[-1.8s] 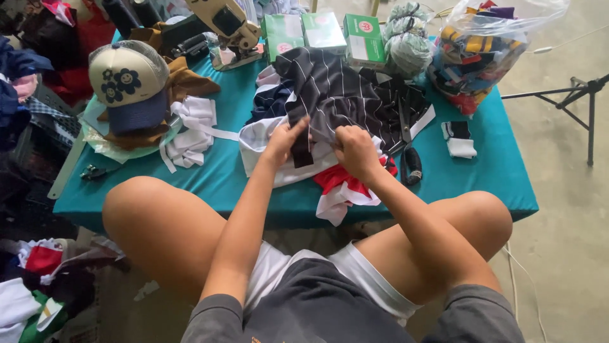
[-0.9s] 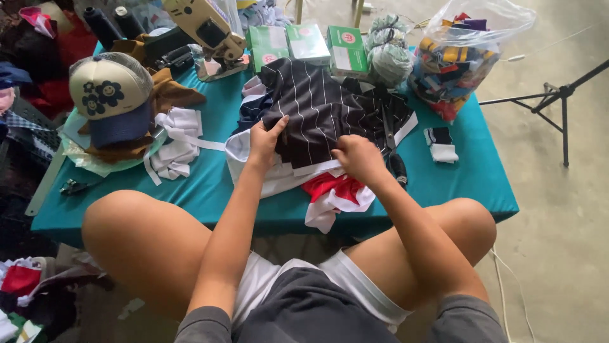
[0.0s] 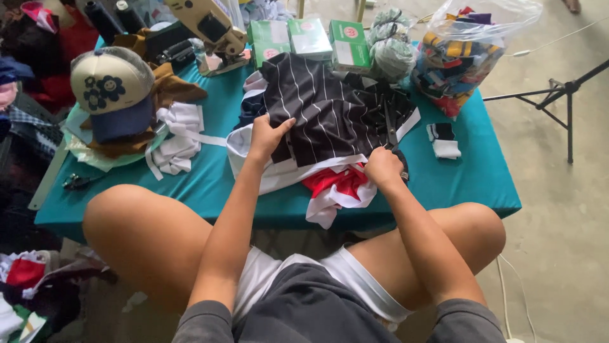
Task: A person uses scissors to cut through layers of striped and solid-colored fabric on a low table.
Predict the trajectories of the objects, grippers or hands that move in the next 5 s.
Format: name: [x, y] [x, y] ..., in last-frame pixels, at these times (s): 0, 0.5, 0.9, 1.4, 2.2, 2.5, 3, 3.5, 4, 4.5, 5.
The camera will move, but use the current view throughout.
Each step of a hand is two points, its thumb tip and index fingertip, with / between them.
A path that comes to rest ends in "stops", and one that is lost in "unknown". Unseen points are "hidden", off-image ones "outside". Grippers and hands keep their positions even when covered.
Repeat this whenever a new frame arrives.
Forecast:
large black scissors: [392, 140] [382, 136] [362, 127] [320, 143] [324, 131] [324, 133] [331, 141] [328, 168] [317, 176] [317, 169] [317, 165]
left hand: [289, 121]/[283, 125] [291, 116]/[289, 122] [305, 120]/[302, 128] [323, 134]/[314, 146] [330, 132]/[318, 139] [332, 131]/[321, 138] [333, 128]/[321, 141] [290, 109]/[290, 113] [283, 106]/[288, 111] [286, 111]/[296, 119] [297, 101]/[302, 120]
right hand: [372, 162]/[380, 159] [377, 144]/[374, 147] [360, 130]/[359, 131] [322, 165]/[317, 162] [314, 175]/[316, 155] [316, 168]/[322, 151] [325, 151]/[326, 153] [339, 197]/[333, 202] [334, 209]/[327, 217] [321, 200]/[316, 201] [311, 200]/[313, 191]

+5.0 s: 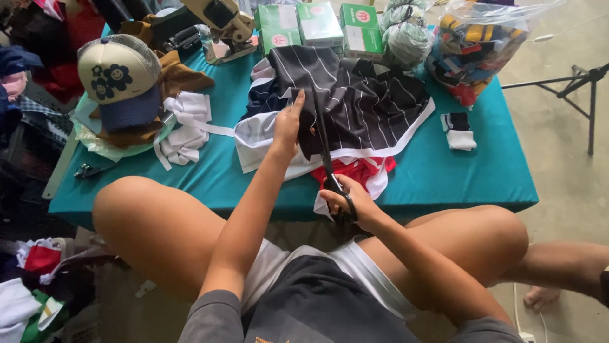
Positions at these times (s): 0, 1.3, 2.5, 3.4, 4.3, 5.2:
large black scissors: [326, 157] [333, 152] [332, 151] stops
left hand: [306, 90]/[310, 110] [308, 88]/[299, 110] [306, 82]/[310, 98] [296, 94]/[304, 103] stops
right hand: [319, 192]/[322, 183] [330, 185]/[327, 178] [330, 182]/[324, 174] [328, 171]/[322, 167] [325, 175]/[324, 173] [324, 176]/[326, 175]

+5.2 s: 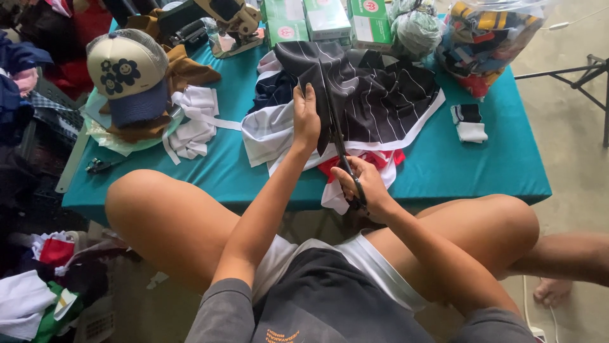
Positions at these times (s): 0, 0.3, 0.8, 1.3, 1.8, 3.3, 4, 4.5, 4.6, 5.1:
large black scissors: [338, 141] [338, 141] [338, 142] [383, 147] [395, 114] [390, 143] stops
black pinstriped fabric piece with white reverse: [325, 90] [325, 90] [325, 90] [325, 96] [325, 95] [377, 103] [362, 114] [388, 97] [379, 106] [385, 103]
left hand: [303, 84]/[313, 94] [306, 83]/[317, 91] [308, 88]/[303, 87] [282, 95]/[282, 102] [298, 83]/[302, 93] [351, 140]/[360, 135] [333, 148]/[332, 140] [308, 117]/[309, 113] [307, 120]/[310, 117] [304, 123]/[305, 129]
right hand: [333, 169]/[334, 168] [333, 169]/[334, 168] [334, 170]/[335, 172] [374, 168]/[381, 154] [391, 142]/[405, 133] [432, 94]/[425, 94] [401, 116]/[400, 99] [462, 106]/[456, 104] [460, 105]/[455, 107] [480, 96]/[471, 103]

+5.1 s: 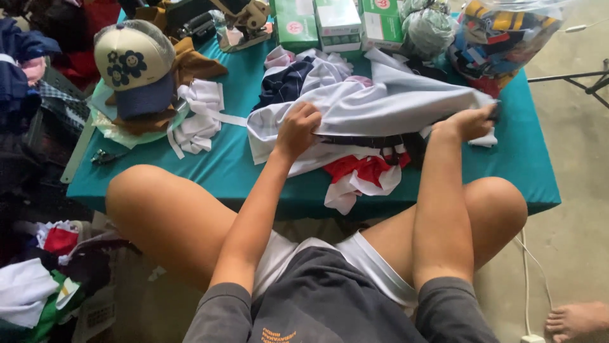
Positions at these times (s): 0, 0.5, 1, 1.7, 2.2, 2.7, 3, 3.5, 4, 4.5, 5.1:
large black scissors: [398, 146] [398, 146] [398, 146] [398, 146] [398, 146] [398, 146] [398, 146] [399, 115] [402, 117] [394, 129] [379, 129]
black pinstriped fabric piece with white reverse: [395, 105] [402, 109] [349, 58] [334, 93] [326, 93] [331, 90] [337, 97] [330, 95] [335, 91] [344, 86] [333, 91]
left hand: [312, 122]/[312, 128] [331, 135]/[345, 119] [331, 115]/[333, 109] [309, 89]/[315, 92] [337, 109]/[337, 123] [322, 88]/[323, 95] [312, 94]/[310, 98] [311, 100]/[307, 107] [317, 97]/[312, 104] [333, 84]/[331, 91] [320, 82]/[328, 89]
right hand: [493, 102]/[484, 109] [476, 103]/[482, 109] [382, 71]/[387, 52] [392, 125]/[404, 124] [349, 127]/[344, 118] [362, 127]/[364, 122] [396, 140]/[407, 137] [391, 144]/[406, 134] [391, 123]/[403, 139] [402, 115]/[387, 127] [400, 134]/[366, 153]

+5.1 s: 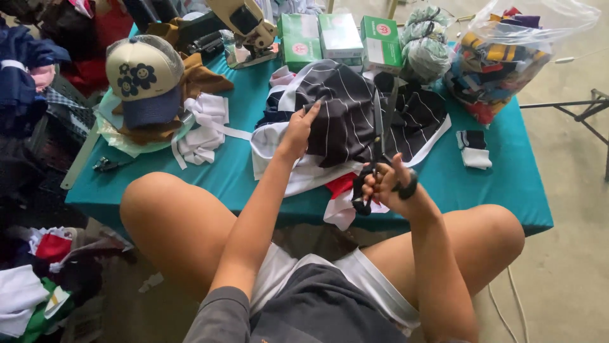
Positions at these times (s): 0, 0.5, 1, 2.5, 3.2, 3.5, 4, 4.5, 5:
large black scissors: [381, 148] [352, 168] [337, 166] [335, 156] stops
left hand: [323, 100]/[330, 107] [307, 88]/[315, 98] [305, 83]/[311, 96] [311, 79]/[322, 92] [311, 79]/[322, 92] [309, 77]/[322, 90] [309, 75]/[322, 88] [310, 76]/[320, 90] [310, 75]/[320, 92]
right hand: [400, 153]/[366, 170] [386, 206]/[370, 215] [375, 209]/[358, 217] [333, 186]/[332, 178] [330, 184]/[332, 176] [330, 185]/[331, 177] [328, 186]/[331, 180] [329, 187]/[332, 183] [329, 188]/[333, 189]

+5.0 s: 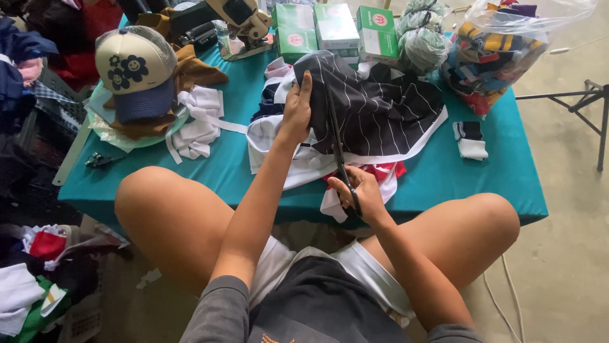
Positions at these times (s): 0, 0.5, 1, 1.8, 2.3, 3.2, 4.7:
large black scissors: [338, 146] [343, 138] [348, 131] [347, 131] [348, 132] [403, 153] [389, 153]
black pinstriped fabric piece with white reverse: [339, 97] [335, 96] [340, 96] [340, 97] [342, 97] [337, 104] [383, 96]
left hand: [309, 65]/[319, 83] [324, 76]/[336, 89] [327, 80]/[341, 94] [326, 79]/[338, 96] [327, 79]/[340, 93] [284, 97]/[288, 105] [353, 161]/[368, 149]
right hand: [328, 181]/[332, 182] [334, 171]/[334, 172] [339, 166]/[336, 166] [337, 164]/[339, 172] [337, 164]/[340, 172] [390, 162]/[401, 157] [397, 99]/[403, 92]

